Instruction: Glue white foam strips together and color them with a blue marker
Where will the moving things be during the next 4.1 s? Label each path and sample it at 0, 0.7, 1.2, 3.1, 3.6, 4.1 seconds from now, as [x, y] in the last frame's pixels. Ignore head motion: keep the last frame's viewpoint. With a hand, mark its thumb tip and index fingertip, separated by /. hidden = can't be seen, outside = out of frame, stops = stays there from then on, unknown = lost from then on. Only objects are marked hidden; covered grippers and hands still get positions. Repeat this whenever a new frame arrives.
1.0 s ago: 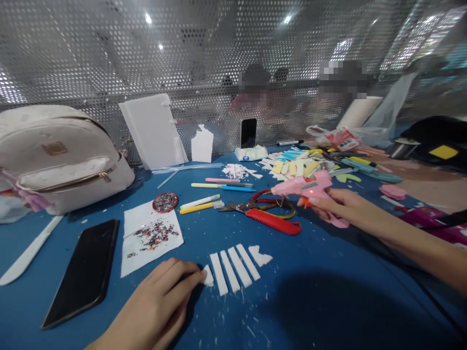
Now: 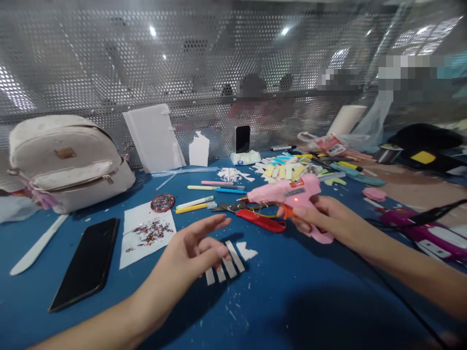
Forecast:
pink hot glue gun: [296, 197] [319, 205] [309, 197] [327, 211] [262, 238] [244, 236]
left hand: [232, 245]/[227, 216] [205, 278]/[194, 293] [187, 231]/[195, 234] [209, 236]/[209, 238] unknown
right hand: [288, 208]/[306, 229] [312, 216]/[330, 240] [304, 205]/[296, 218] [319, 220]/[328, 244] [258, 244]/[265, 259] [236, 242]/[260, 256]

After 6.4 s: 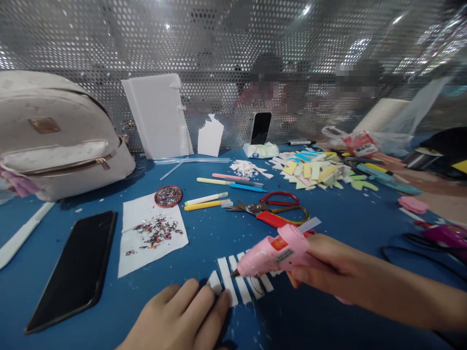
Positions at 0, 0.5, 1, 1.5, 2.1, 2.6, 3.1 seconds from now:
pink hot glue gun: [283, 254] [287, 256] [280, 256] [276, 247] [284, 261] [284, 249] [307, 230]
left hand: [236, 346]/[228, 292] [220, 323]/[231, 315] [219, 329]/[227, 325] [221, 329]/[230, 317] [221, 330]/[231, 321] [225, 346]/[230, 322] outside/[228, 329]
right hand: [282, 265]/[299, 282] [285, 270]/[300, 286] [277, 269]/[283, 286] [270, 256]/[275, 269] [282, 277]/[293, 286] [279, 260]/[284, 273] [298, 241]/[306, 260]

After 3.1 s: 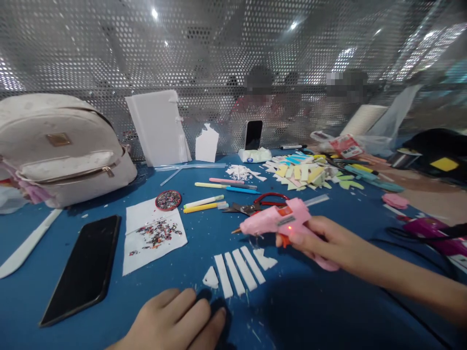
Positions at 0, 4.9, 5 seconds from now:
pink hot glue gun: [289, 223] [356, 217] [356, 217]
right hand: [279, 231]/[290, 250] [236, 233]/[237, 242] [235, 234]/[237, 242]

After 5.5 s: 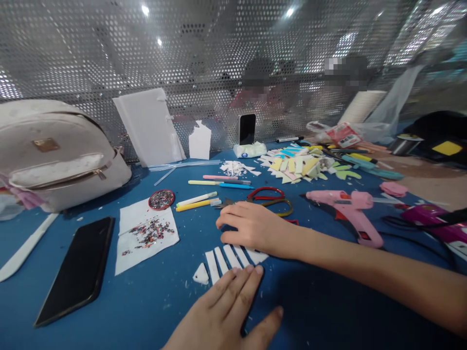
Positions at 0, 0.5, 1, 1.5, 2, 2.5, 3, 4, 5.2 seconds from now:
left hand: [268, 343]/[287, 305] [271, 332]/[291, 300] [272, 337]/[288, 300] [270, 332]/[291, 301] [269, 333]/[290, 301] [271, 336]/[290, 301] [270, 342]/[289, 303] [270, 346]/[289, 303] outside/[288, 304]
right hand: [225, 231]/[229, 238] [226, 230]/[229, 238] [226, 232]/[232, 240] [229, 233]/[234, 241] [233, 233]/[236, 242] [237, 240]/[240, 249] [245, 238]/[247, 246] [253, 235]/[256, 244] [253, 236]/[256, 239]

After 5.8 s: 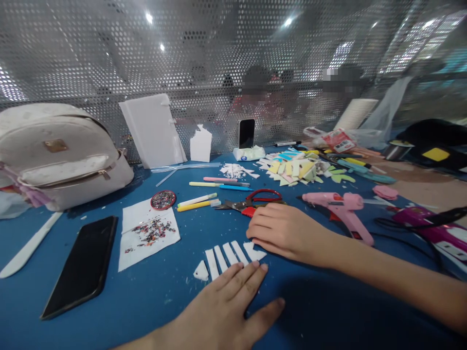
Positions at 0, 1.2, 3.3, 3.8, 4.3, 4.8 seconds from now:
pink hot glue gun: [341, 208] [341, 208] [302, 225] [262, 225] stops
right hand: [253, 237]/[251, 240] [241, 262]/[236, 257] [308, 236]/[302, 255] [276, 237]/[288, 267] [269, 240]/[288, 270] [269, 242]/[291, 271]

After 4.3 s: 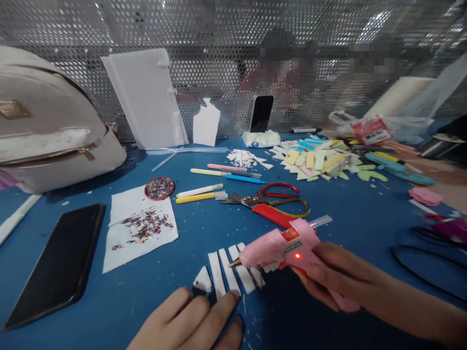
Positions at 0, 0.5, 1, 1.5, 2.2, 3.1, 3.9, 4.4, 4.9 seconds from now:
pink hot glue gun: [293, 251] [295, 249] [292, 252] [293, 252] [295, 253] [294, 253] [293, 250] [298, 253] [305, 253]
left hand: [230, 333]/[239, 319] [231, 339]/[239, 319] [231, 331]/[241, 320] outside/[245, 315] [229, 336]/[238, 320] [232, 336]/[240, 322] [230, 346]/[241, 324] [229, 339]/[239, 320] [230, 333]/[240, 317]
right hand: [296, 257]/[316, 293] [297, 261]/[320, 297] [299, 264]/[316, 296] [299, 262]/[312, 294] [301, 264]/[318, 296] [298, 264]/[314, 296] [297, 262]/[312, 292] [303, 262]/[299, 284] [314, 263]/[301, 286]

